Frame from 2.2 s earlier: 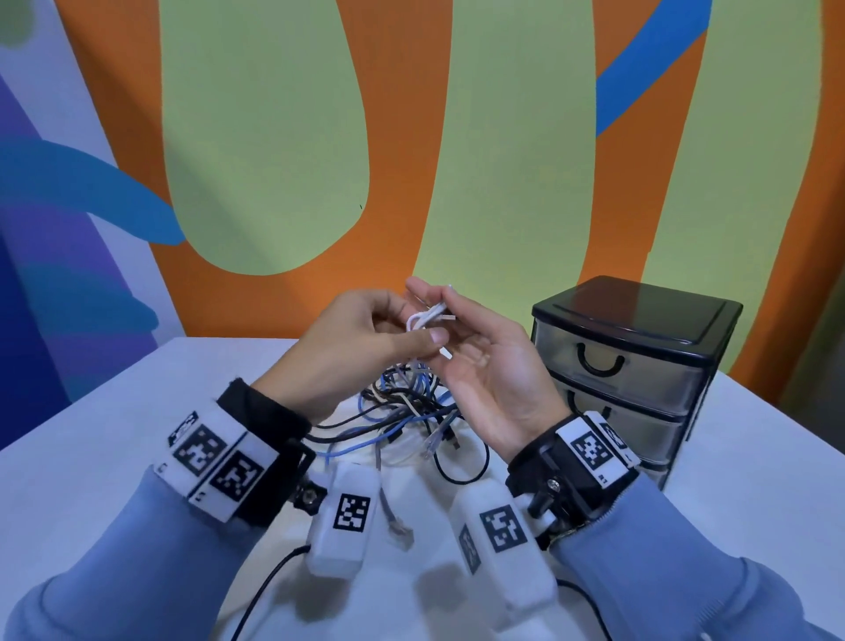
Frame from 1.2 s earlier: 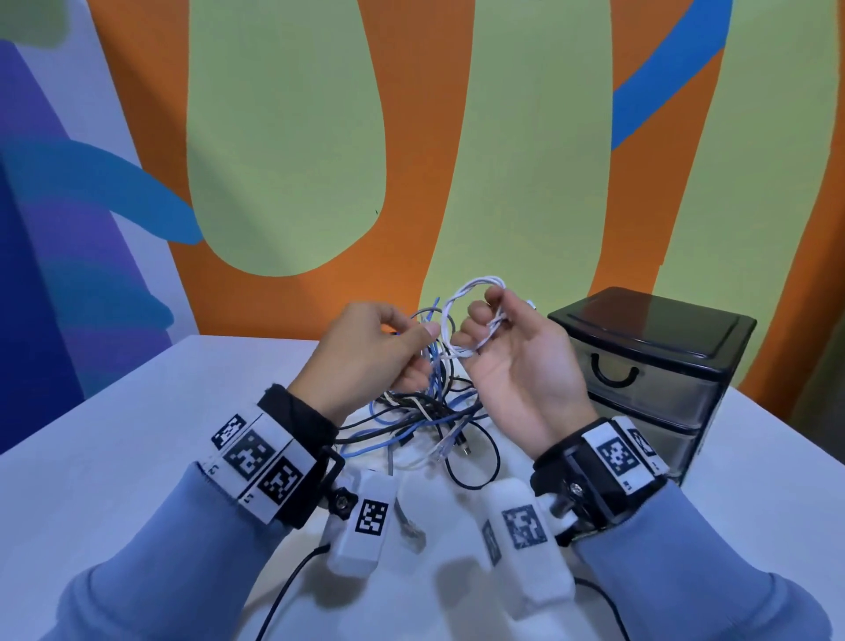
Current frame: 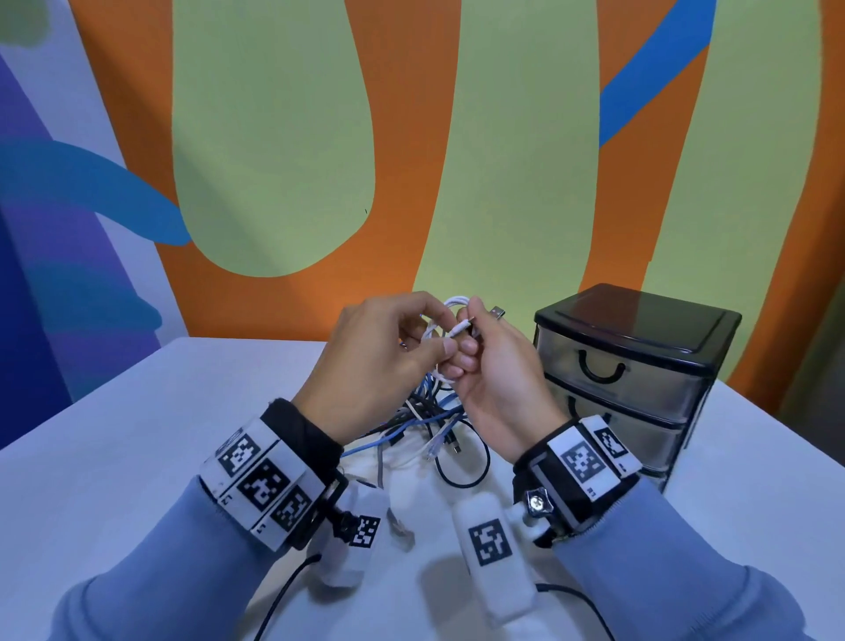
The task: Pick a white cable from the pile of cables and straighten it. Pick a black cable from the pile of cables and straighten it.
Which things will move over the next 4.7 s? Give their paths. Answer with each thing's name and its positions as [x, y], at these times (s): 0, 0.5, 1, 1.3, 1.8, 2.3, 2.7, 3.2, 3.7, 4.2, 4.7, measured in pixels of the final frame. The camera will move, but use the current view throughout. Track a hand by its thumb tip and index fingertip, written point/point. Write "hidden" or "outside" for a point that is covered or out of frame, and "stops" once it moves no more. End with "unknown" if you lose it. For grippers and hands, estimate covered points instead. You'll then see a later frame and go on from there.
white USB cable: [453, 324] [455, 302] [447, 318] [447, 334] [443, 343] [429, 339] [441, 347] [428, 351] [421, 337] [300, 307] [232, 384]
tangled pile of cables: [416, 423] [416, 423] [416, 423] [416, 423] [416, 423] [416, 423] [416, 423] [416, 423] [416, 423] [385, 394] [395, 382]
left hand: [451, 342]/[452, 336] [407, 282]/[402, 280] [415, 333]/[440, 316] [427, 347]/[459, 345] [448, 336]/[437, 288] [418, 341]/[437, 314] [420, 319]/[438, 308] [429, 311]/[415, 324] [421, 329]/[408, 321] [278, 300]/[266, 310] [217, 377]/[193, 373]
right hand: [473, 302]/[467, 323] [504, 295]/[496, 307] [479, 286]/[455, 301] [470, 297]/[454, 304] [454, 324]/[442, 316] [445, 318]/[426, 308] [449, 312]/[429, 319] [439, 322]/[418, 326] [440, 304]/[424, 303] [411, 412]/[411, 393] [437, 373]/[428, 359]

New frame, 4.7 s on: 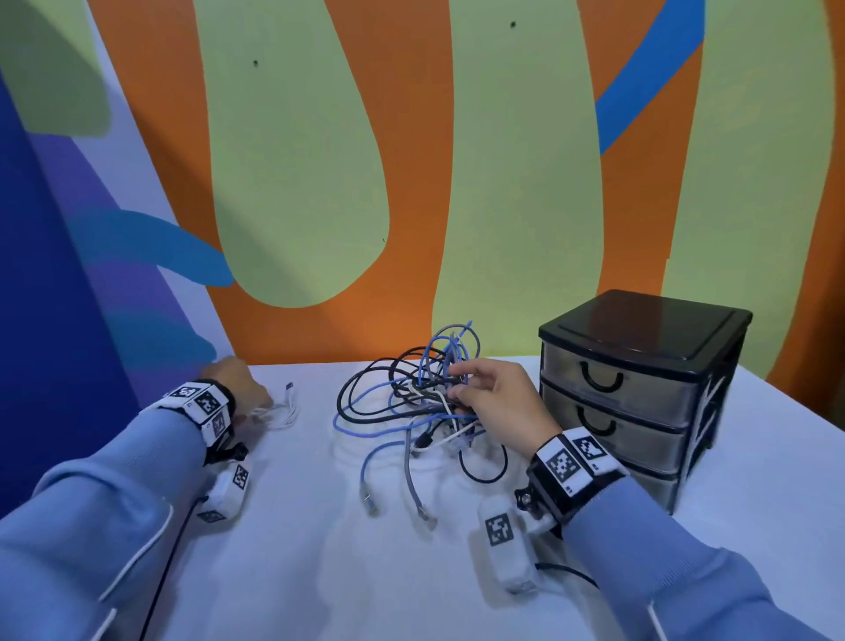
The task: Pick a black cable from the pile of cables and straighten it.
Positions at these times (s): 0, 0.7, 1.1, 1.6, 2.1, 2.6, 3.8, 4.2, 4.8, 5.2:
white USB cable: [276, 410] [253, 399] hidden hidden hidden hidden hidden hidden hidden hidden
thin black cable: [376, 377] [390, 372] [374, 331] [355, 300] [340, 314] [426, 361] [340, 303] [422, 321] [354, 294] [294, 310]
tangled pile of cables: [415, 400] [419, 404] [416, 410] [407, 419] [399, 416] [409, 432] [391, 414] [395, 421] [397, 424] [410, 431]
left hand: [264, 403]/[244, 401] [391, 362]/[374, 371] [360, 317]/[360, 333] [335, 292]/[350, 303] [323, 288]/[331, 296] [430, 326]/[424, 339] [291, 272]/[305, 283] [362, 322]/[351, 269] [325, 262]/[332, 278] [212, 272]/[223, 282]
right hand: [456, 388]/[445, 375] [449, 378]/[459, 348] [442, 380]/[437, 349] [415, 420]/[418, 421] [419, 385]/[418, 381] [433, 361]/[424, 363] [442, 390]/[431, 340] [456, 330]/[443, 311] [423, 392]/[415, 372] [441, 398]/[421, 394]

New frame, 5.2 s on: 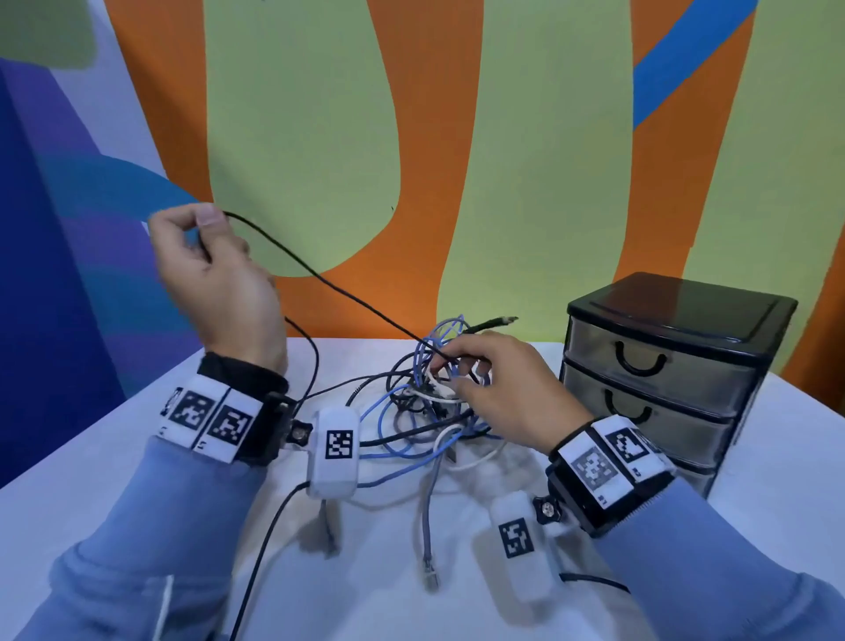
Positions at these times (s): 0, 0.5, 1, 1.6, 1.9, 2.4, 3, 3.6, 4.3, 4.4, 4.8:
thin black cable: [301, 262] [442, 314] [365, 267] [393, 265] [394, 271] [394, 290] [453, 322] [362, 256] [395, 278] [402, 264] [433, 356]
tangled pile of cables: [425, 407] [434, 412] [425, 405] [437, 425] [437, 434] [442, 427] [448, 431] [433, 426] [433, 432] stops
left hand: [206, 212]/[219, 225] [459, 326]/[458, 308] [310, 213]/[329, 235] [362, 226]/[374, 253] [356, 215]/[370, 244] [332, 263]/[358, 235] [462, 321]/[453, 322] [305, 205]/[312, 212] [376, 317]/[375, 283] [413, 333]/[419, 291] [444, 344]/[422, 354]
right hand: [453, 376]/[433, 370] [452, 323]/[437, 329] [475, 387]/[427, 302] [426, 362]/[417, 314] [439, 353]/[432, 348] [465, 315]/[447, 301] [449, 323]/[474, 300] [422, 391]/[420, 306] [442, 396]/[451, 362] [440, 394]/[450, 365] [441, 369]/[439, 371]

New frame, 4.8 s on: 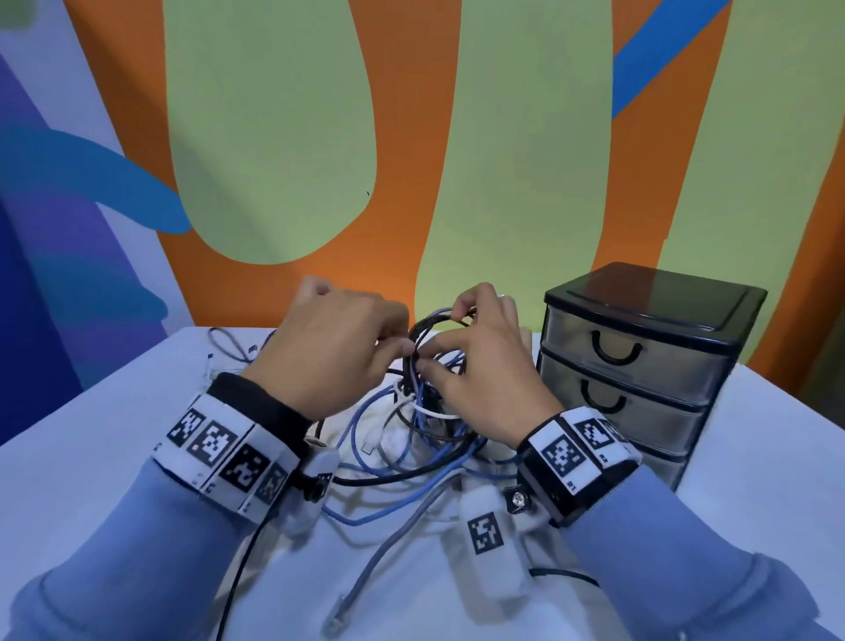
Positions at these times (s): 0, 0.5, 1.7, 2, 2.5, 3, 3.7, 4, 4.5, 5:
thin black cable: [407, 346] [420, 291] [348, 251] [344, 261] [354, 326] [358, 353] [333, 246] [278, 235] [341, 312] [372, 342]
tangled pile of cables: [412, 426] [412, 414] [406, 359] [401, 380] [396, 387] [402, 398] [395, 381] [394, 384] [400, 385] [416, 384]
left hand: [418, 333]/[395, 343] [396, 283]/[391, 295] [314, 223]/[311, 239] [320, 246]/[323, 250] [365, 312]/[378, 323] [389, 331]/[398, 330] [299, 240]/[312, 248] [224, 214]/[243, 235] [319, 244]/[280, 229] [422, 362]/[415, 350]
right hand: [416, 360]/[414, 361] [419, 365]/[400, 365] [414, 321]/[448, 364] [421, 346]/[454, 296] [412, 336]/[414, 316] [408, 347]/[410, 316] [446, 316]/[451, 327] [448, 317]/[446, 324] [450, 310]/[437, 310] [444, 306]/[447, 311]

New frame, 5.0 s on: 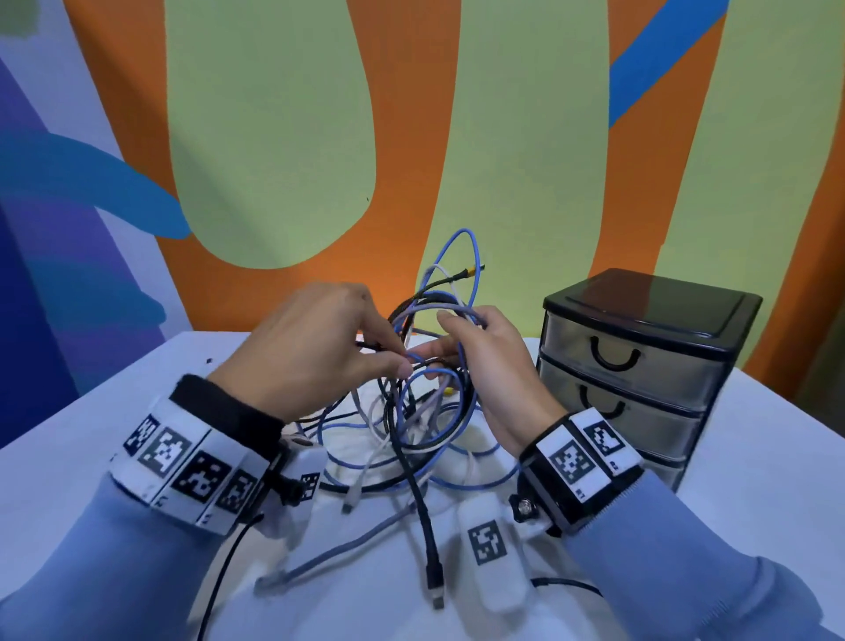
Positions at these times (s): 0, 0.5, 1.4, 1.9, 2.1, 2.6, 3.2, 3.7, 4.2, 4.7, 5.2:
thin black cable: [372, 348] [384, 320] [351, 230] [289, 212] [238, 227] [415, 286] [366, 266] [329, 246] [273, 364] [319, 425] [348, 304]
tangled pile of cables: [416, 390] [420, 380] [398, 393] [409, 405] [420, 403] [420, 403] [421, 401] [414, 414] [411, 404] [444, 388] [437, 373]
left hand: [422, 368]/[415, 356] [387, 322]/[401, 309] [301, 212]/[308, 203] [194, 153]/[198, 146] [96, 178]/[109, 177] [440, 306]/[441, 259] [335, 217]/[338, 224] [295, 192]/[309, 241] [270, 305]/[256, 315] [346, 427]/[333, 408] [343, 305]/[339, 318]
right hand: [444, 312]/[446, 317] [429, 315]/[452, 317] [433, 314]/[456, 238] [417, 344]/[415, 357] [444, 324]/[434, 332] [439, 299]/[420, 289] [450, 338]/[444, 308] [457, 332]/[437, 331] [340, 400]/[333, 380] [387, 399]/[385, 405] [473, 322]/[459, 276]

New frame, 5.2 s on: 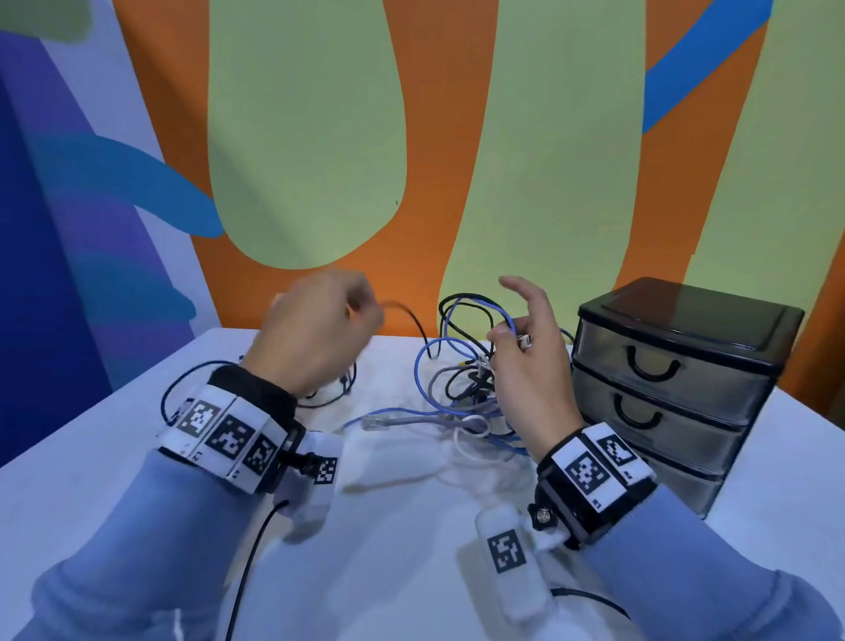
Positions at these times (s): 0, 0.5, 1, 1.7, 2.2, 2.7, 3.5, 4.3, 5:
thin black cable: [383, 307] [271, 238] [355, 395] [382, 330] [274, 217] [400, 315] [414, 320] [397, 271] [417, 311]
tangled pile of cables: [471, 377] [477, 380] [477, 389] [469, 402] [463, 396] stops
left hand: [379, 307]/[374, 320] [172, 213]/[165, 235] [359, 354]/[376, 331] [394, 322]/[396, 338] [188, 154]/[206, 182] [428, 293]/[440, 284] [391, 282]/[381, 320] [373, 225]/[367, 255] [442, 315]/[439, 290]
right hand: [506, 327]/[494, 281] [525, 337]/[495, 313] [497, 319]/[485, 334] [437, 382]/[443, 370] [429, 390]/[460, 414] [451, 300]/[444, 274] [533, 281]/[500, 282] [497, 283]/[465, 286] [461, 315]/[428, 319]

